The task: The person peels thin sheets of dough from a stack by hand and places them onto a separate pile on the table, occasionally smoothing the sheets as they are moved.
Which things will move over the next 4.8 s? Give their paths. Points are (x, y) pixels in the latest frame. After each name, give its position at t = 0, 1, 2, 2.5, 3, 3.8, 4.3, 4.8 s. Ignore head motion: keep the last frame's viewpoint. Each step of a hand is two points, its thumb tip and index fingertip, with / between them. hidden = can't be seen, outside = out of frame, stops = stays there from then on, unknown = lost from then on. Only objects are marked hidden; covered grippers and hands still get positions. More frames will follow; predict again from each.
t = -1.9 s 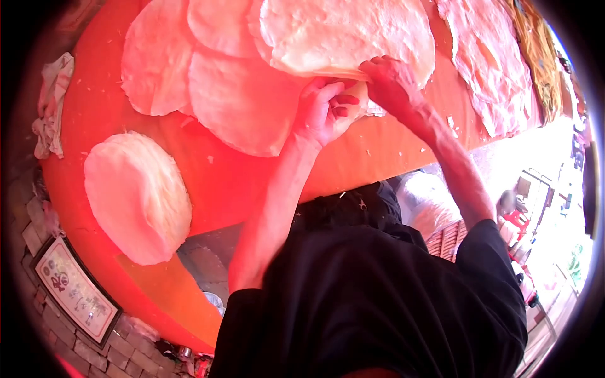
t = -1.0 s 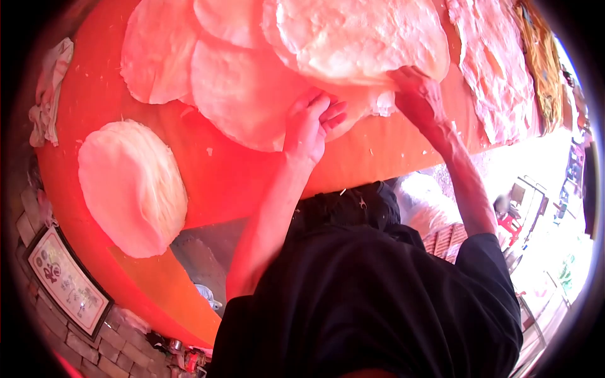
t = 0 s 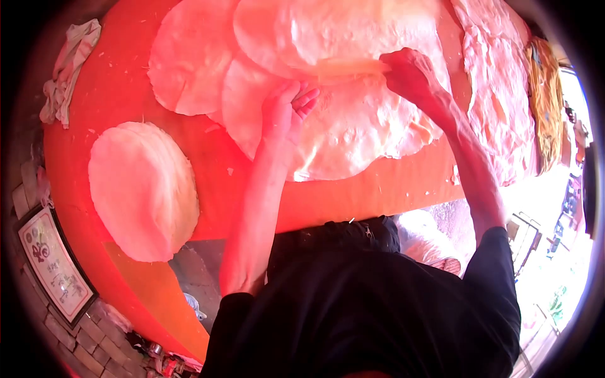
bunch of thin round dough sheets: (364, 30) (310, 17) (355, 101) (351, 94) (331, 78) (300, 103) (297, 103) (334, 119)
left hand: (294, 83)/(297, 84) (277, 70)/(285, 64) (296, 163)/(311, 154) (285, 153)/(313, 143) (257, 171)/(260, 164) (261, 158)/(261, 139) (263, 144)/(265, 135) (300, 186)/(304, 187)
right hand: (395, 60)/(390, 56) (328, 57)/(322, 50) (351, 168)/(348, 159) (362, 154)/(356, 135) (351, 135)/(345, 131) (300, 158)/(302, 144) (269, 160)/(278, 138) (411, 80)/(414, 76)

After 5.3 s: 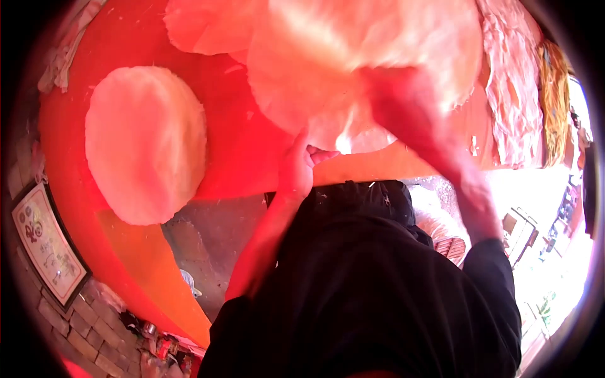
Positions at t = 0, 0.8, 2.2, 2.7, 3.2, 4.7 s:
bunch of thin round dough sheets: (364, 43) (345, 61) (317, 86) (312, 88) (305, 95) (162, 158)
left hand: (303, 130)/(314, 128) (321, 144)/(325, 136) (254, 129)/(247, 110) (261, 145)/(245, 129) (247, 153)/(235, 128) (110, 201)/(104, 178)
right hand: (382, 85)/(372, 80) (291, 123)/(310, 102) (401, 62)/(392, 51) (395, 75)/(385, 75) (376, 45)/(368, 55) outside

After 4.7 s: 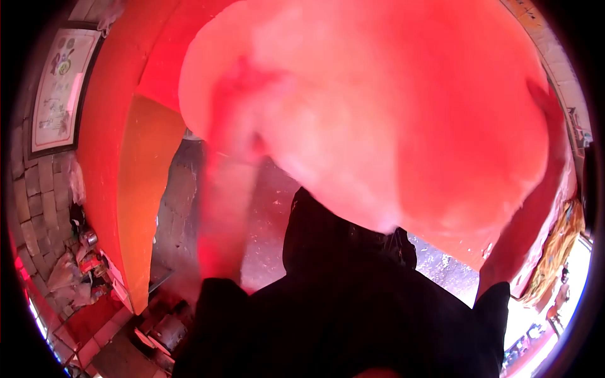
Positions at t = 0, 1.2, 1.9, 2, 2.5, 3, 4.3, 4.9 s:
bunch of thin round dough sheets: (388, 109) (262, 76) (268, 69) stops
bunch of thin round dough sheets: hidden hidden (418, 35) (418, 35) (453, 47) (453, 98) (474, 138) (467, 137)
left hand: (269, 83)/(266, 59) (188, 92)/(181, 83) (273, 70)/(271, 36) (273, 69)/(271, 36) (274, 68)/(272, 36) (289, 57)/(289, 33) (454, 147)/(458, 143) (447, 149)/(448, 143)
right hand: (526, 84)/(504, 71) (314, 58)/(336, 49) (398, 57)/(407, 58) (453, 71)/(456, 78) (499, 83)/(498, 83) (492, 134)/(491, 141) (470, 166)/(473, 158) (456, 175)/(464, 161)

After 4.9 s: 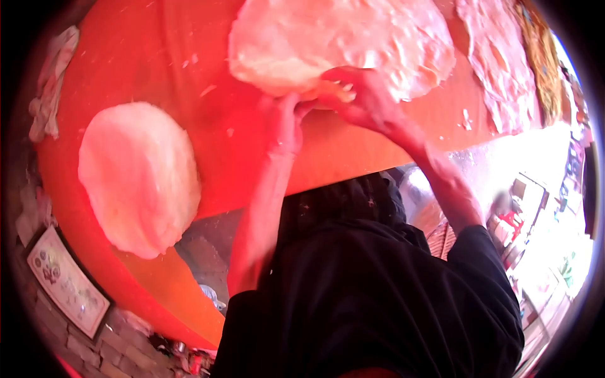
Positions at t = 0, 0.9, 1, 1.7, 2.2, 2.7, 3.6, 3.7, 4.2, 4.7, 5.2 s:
bunch of thin round dough sheets: (317, 43) outside (335, 48) (315, 59) (314, 62) (310, 39) (318, 39) (316, 42) (319, 30) outside (328, 23)
left hand: (293, 89)/(293, 78) (289, 117)/(287, 108) (284, 115)/(286, 107) (269, 121)/(290, 119) (265, 123)/(289, 127) (257, 108)/(289, 93) (298, 91)/(307, 86) (296, 90)/(310, 83) (302, 72)/(313, 66) (301, 74)/(309, 71) (289, 111)/(290, 107)
right hand: (325, 104)/(324, 78) outside outside (298, 147)/(291, 118) (315, 125)/(313, 111) (365, 66)/(361, 40) (329, 101)/(329, 80) (330, 102)/(329, 79) (346, 64)/(343, 60) outside (363, 82)/(351, 62)

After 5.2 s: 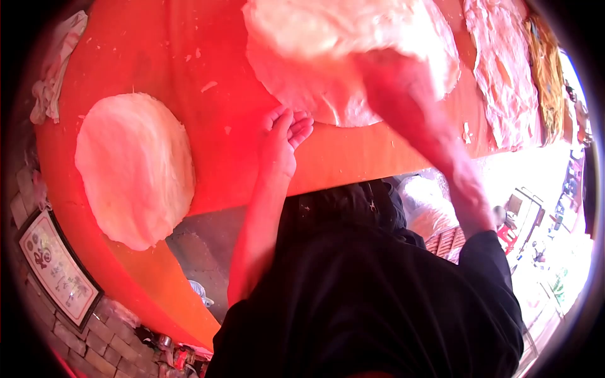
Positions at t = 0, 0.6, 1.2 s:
bunch of thin round dough sheets: (336, 26) (332, 45) (336, 55)
left hand: (289, 113)/(290, 108) (289, 96)/(304, 87) (284, 92)/(295, 81)
right hand: (365, 89)/(355, 68) (350, 99)/(348, 88) (363, 119)/(363, 94)

